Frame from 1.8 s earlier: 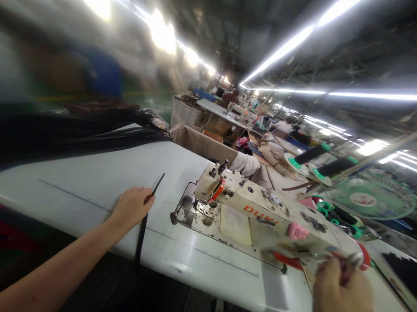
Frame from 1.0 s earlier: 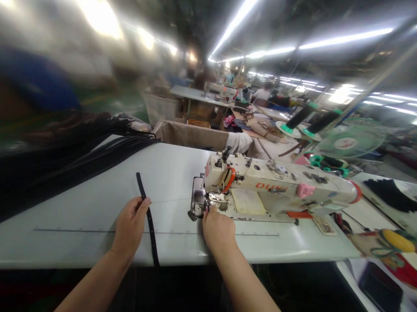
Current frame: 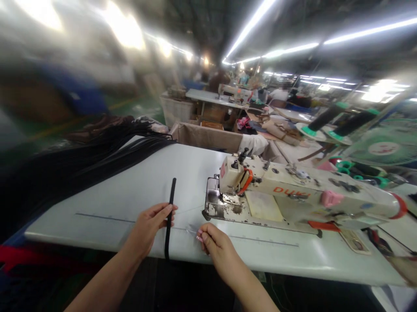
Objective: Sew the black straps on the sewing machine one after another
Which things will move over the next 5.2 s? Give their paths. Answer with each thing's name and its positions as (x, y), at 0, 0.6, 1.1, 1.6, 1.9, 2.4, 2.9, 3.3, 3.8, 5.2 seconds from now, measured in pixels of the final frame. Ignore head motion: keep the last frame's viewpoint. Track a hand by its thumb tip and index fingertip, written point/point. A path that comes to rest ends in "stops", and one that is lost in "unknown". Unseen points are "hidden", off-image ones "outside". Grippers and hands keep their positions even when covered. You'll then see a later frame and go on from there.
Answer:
black strap: (168, 227) (171, 231) (173, 233) (182, 234) (183, 232) (179, 235) (179, 236) (179, 237) (181, 238) (184, 238)
metal thread snips: (197, 235) (183, 228) (188, 228) (184, 256) (184, 257) (193, 233) (192, 238) (193, 238) (199, 235) (193, 242)
left hand: (173, 205)/(175, 207) (175, 213)/(176, 213) (177, 216)/(177, 221) (180, 220)/(179, 220) (179, 215)/(182, 219) (178, 219)/(183, 225) (181, 223)/(185, 228) (180, 221)/(184, 229) (183, 225)/(186, 231) (184, 223)/(189, 231)
right hand: (201, 230)/(200, 241) (182, 229)/(183, 239) (187, 232)/(188, 242) (193, 247)/(190, 254) (190, 246)/(190, 254) (194, 234)/(196, 237) (191, 240)/(194, 246) (195, 240)/(196, 243) (195, 240)/(197, 244) (195, 242)/(199, 253)

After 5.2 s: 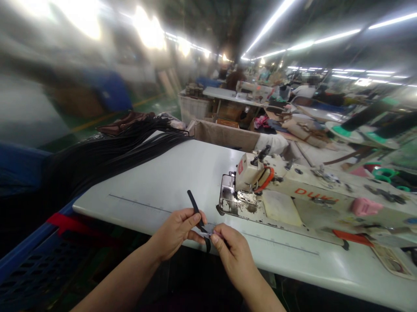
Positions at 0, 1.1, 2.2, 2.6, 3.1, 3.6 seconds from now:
black strap: (202, 227) (228, 227) (233, 216) (235, 217) (236, 222) (234, 218)
left hand: (203, 213)/(206, 222) (224, 205)/(227, 197) (229, 215)/(230, 193) (230, 223)/(227, 195) (227, 211)/(232, 199) (228, 210)/(233, 198)
right hand: (212, 233)/(215, 244) (232, 242)/(224, 234) (236, 224)/(234, 210) (235, 223)/(234, 210) (234, 223)/(235, 207) (234, 226)/(236, 211)

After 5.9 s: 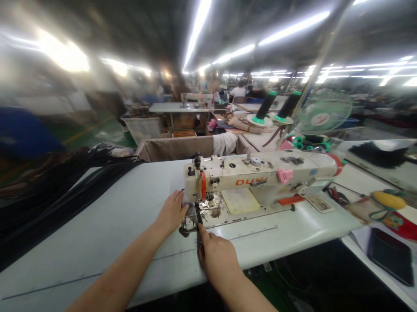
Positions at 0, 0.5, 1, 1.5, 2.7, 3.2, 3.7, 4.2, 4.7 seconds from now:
black strap: (199, 217) (199, 215) (198, 213) (193, 210) (132, 260) (146, 245) (146, 241) (150, 241) (153, 237)
metal thread snips: hidden hidden hidden hidden (186, 242) (147, 258) (144, 255) (144, 264) (148, 255)
right hand: (206, 245)/(201, 225) (206, 247)/(200, 224) (210, 244)/(201, 222) (207, 242)/(201, 223) (183, 242)/(181, 236) (141, 263)/(147, 268) (142, 258)/(146, 265) (142, 265)/(153, 272) (149, 256)/(154, 264)

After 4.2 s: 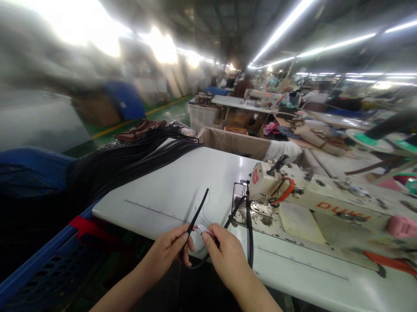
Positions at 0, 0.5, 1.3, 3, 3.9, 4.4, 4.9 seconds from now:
black strap: (230, 218) (234, 217) (223, 217) (260, 244) (253, 234) (250, 228) (250, 217)
metal thread snips: (205, 231) (208, 226) (230, 239) hidden (304, 248) stops
left hand: (191, 232)/(199, 230) (194, 238)/(203, 227) (193, 206)/(193, 199) (194, 280)/(193, 287) (233, 223)/(249, 218) stops
right hand: (205, 231)/(210, 241) (211, 227)/(210, 236) (231, 238)/(232, 248) (332, 231)/(317, 219) (297, 237)/(291, 242) stops

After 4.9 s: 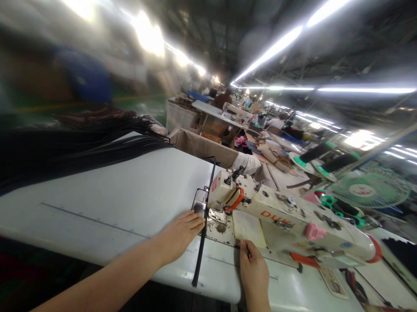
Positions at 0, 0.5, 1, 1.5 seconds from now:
black strap: (205, 224) (206, 222) (207, 225) (209, 214)

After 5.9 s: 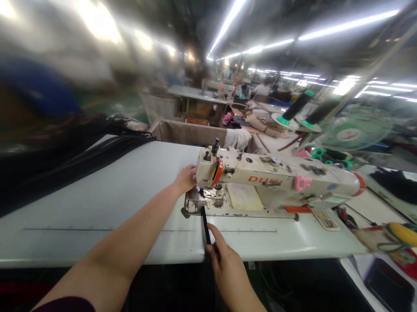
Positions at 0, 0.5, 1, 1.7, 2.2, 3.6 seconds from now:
black strap: hidden hidden (206, 146) (206, 146) hidden (145, 170)
metal thread snips: hidden (208, 230) (207, 231) (207, 228) (208, 226) (163, 212)
black strap: (207, 230) (203, 213) (203, 214) (203, 212) (203, 210) (200, 212)
right hand: (212, 246)/(208, 226) (205, 226)/(203, 213) (203, 226)/(203, 212) (204, 224)/(204, 210) (206, 223)/(206, 211) (164, 204)/(160, 219)

